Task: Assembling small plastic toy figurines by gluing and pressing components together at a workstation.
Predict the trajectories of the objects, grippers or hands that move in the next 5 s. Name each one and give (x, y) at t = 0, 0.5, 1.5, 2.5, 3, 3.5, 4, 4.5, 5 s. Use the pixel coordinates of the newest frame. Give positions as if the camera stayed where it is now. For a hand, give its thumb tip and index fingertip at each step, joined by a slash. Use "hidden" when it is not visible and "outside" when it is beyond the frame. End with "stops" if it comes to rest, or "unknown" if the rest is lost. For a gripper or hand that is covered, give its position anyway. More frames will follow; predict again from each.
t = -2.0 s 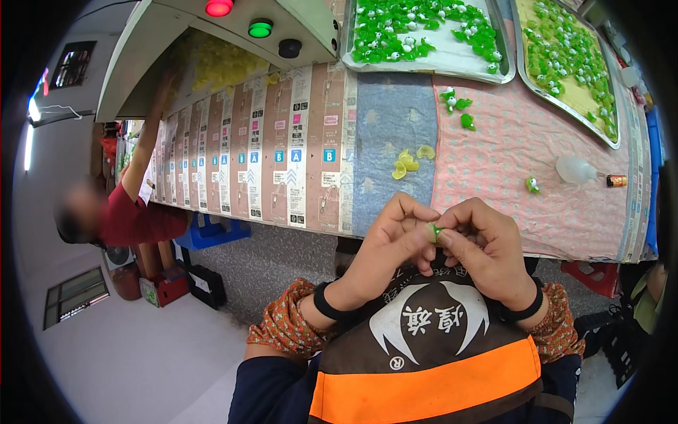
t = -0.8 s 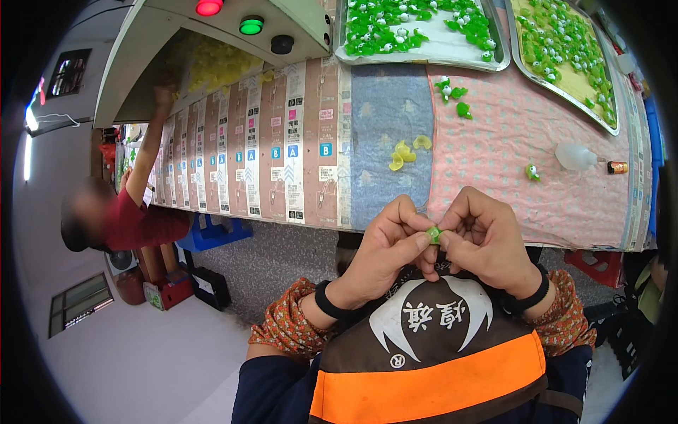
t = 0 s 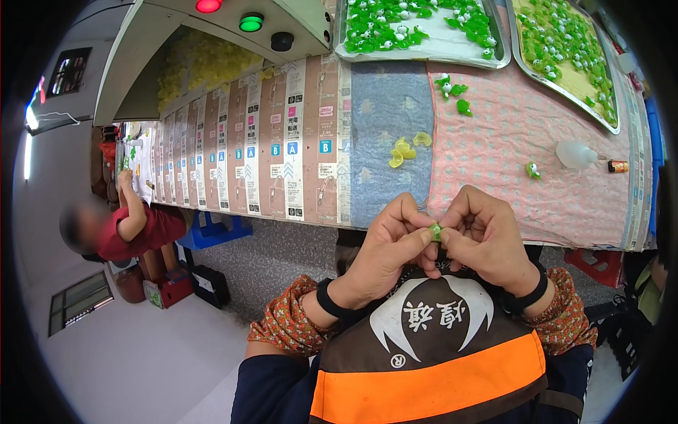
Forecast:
green and white figurine with yellow shell: (435, 232) (434, 229) (436, 225) (437, 223) (434, 222) (434, 220) (549, 159) (545, 169) (545, 169)
left hand: (429, 230)/(421, 224) (426, 226)/(424, 220) (428, 224)/(428, 217) (432, 235)/(432, 217) (429, 235)/(431, 210) (429, 233)/(432, 204) (396, 194)/(403, 179) (369, 153)/(369, 151) (418, 139)/(420, 128)
right hand: (443, 233)/(451, 227) (442, 229)/(451, 225) (444, 224)/(454, 222) (448, 219)/(451, 220) (448, 220)/(451, 219) (451, 224)/(451, 217) (558, 167)/(559, 162) (585, 186)/(590, 190) (577, 167)/(580, 146)

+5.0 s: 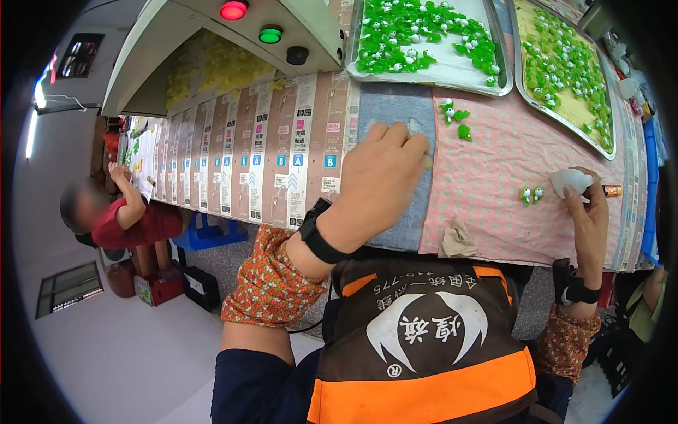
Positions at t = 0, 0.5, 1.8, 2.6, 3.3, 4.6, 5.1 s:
white plastic glue bottle: (570, 182) (535, 222) (490, 265) (483, 275) (486, 269) (494, 268) (478, 270)
yellow translucent plastic shell: (427, 162) (463, 196) (429, 226) (432, 234) (432, 233) (425, 223) (417, 219)
left hand: (420, 160)/(422, 149) (448, 195)/(450, 184) (418, 231)/(435, 213) (421, 240)/(436, 222) (422, 237)/(437, 224) (414, 225)/(434, 211) (402, 227)/(425, 202)
right hand: (570, 191)/(575, 171) (504, 225)/(518, 198) (479, 280)/(498, 241) (466, 284)/(483, 263) (468, 273)/(485, 254) (476, 276)/(498, 250) (458, 279)/(479, 255)

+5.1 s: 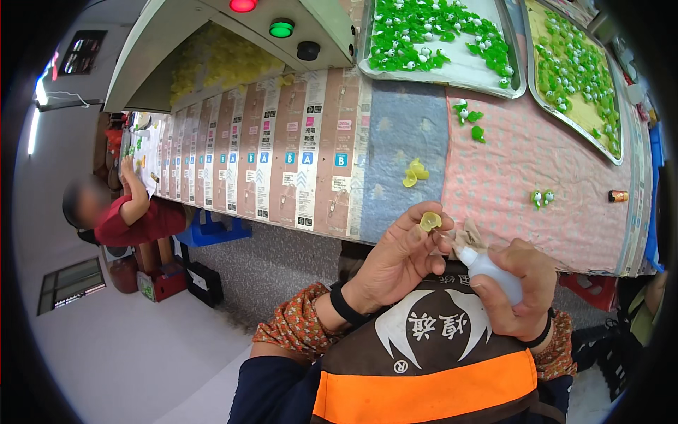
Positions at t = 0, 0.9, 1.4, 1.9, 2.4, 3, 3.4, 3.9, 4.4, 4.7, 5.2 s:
white plastic glue bottle: (493, 276) (484, 273) (487, 270) (592, 196) (587, 185) stops
yellow translucent plastic shell: (430, 222) (431, 218) (434, 219) (435, 216) (431, 217) (428, 210) (417, 208) (409, 210) (411, 208) (410, 210) (400, 208)
left hand: (414, 229)/(438, 204) (418, 229)/(431, 203) (424, 227)/(432, 205) (422, 221)/(437, 207) (416, 221)/(436, 208) (411, 216)/(432, 198) (401, 215)/(422, 196) (395, 215)/(415, 198) (395, 215)/(415, 197) (396, 217)/(413, 198) (381, 216)/(405, 196)
right hand: (470, 282)/(493, 259) (462, 278)/(485, 256) (469, 274)/(488, 250) (586, 201)/(596, 171) (602, 193)/(615, 170) (487, 133)/(487, 126) (473, 136)/(473, 120) (478, 139)/(467, 125) (506, 156)/(491, 131) (606, 143)/(537, 98) (602, 152)/(536, 105)

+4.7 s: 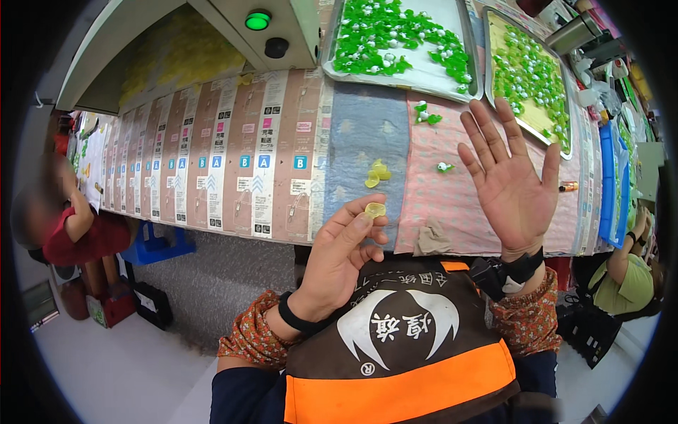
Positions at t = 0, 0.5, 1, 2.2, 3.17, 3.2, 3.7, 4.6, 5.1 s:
yellow translucent plastic shell: (375, 210) (365, 209) (307, 188) (396, 213) (408, 233) stops
green figurine with white face: (444, 167) (444, 167) (444, 167) (417, 223) (412, 231) stops
left hand: (362, 217)/(376, 198) (348, 217)/(368, 197) (295, 198)/(312, 171) (391, 227)/(394, 201) (405, 247)/(405, 218) (405, 247)/(405, 218) (400, 239)/(404, 215) (398, 237)/(404, 227) (398, 241)/(401, 233)
right hand: (561, 140)/(497, 104) (557, 148)/(496, 109) (465, 178)/(462, 162) (434, 231)/(436, 219) (425, 239)/(428, 233) (425, 239)/(428, 234) (425, 240)/(428, 233) (423, 240)/(424, 235) (423, 245)/(425, 239)

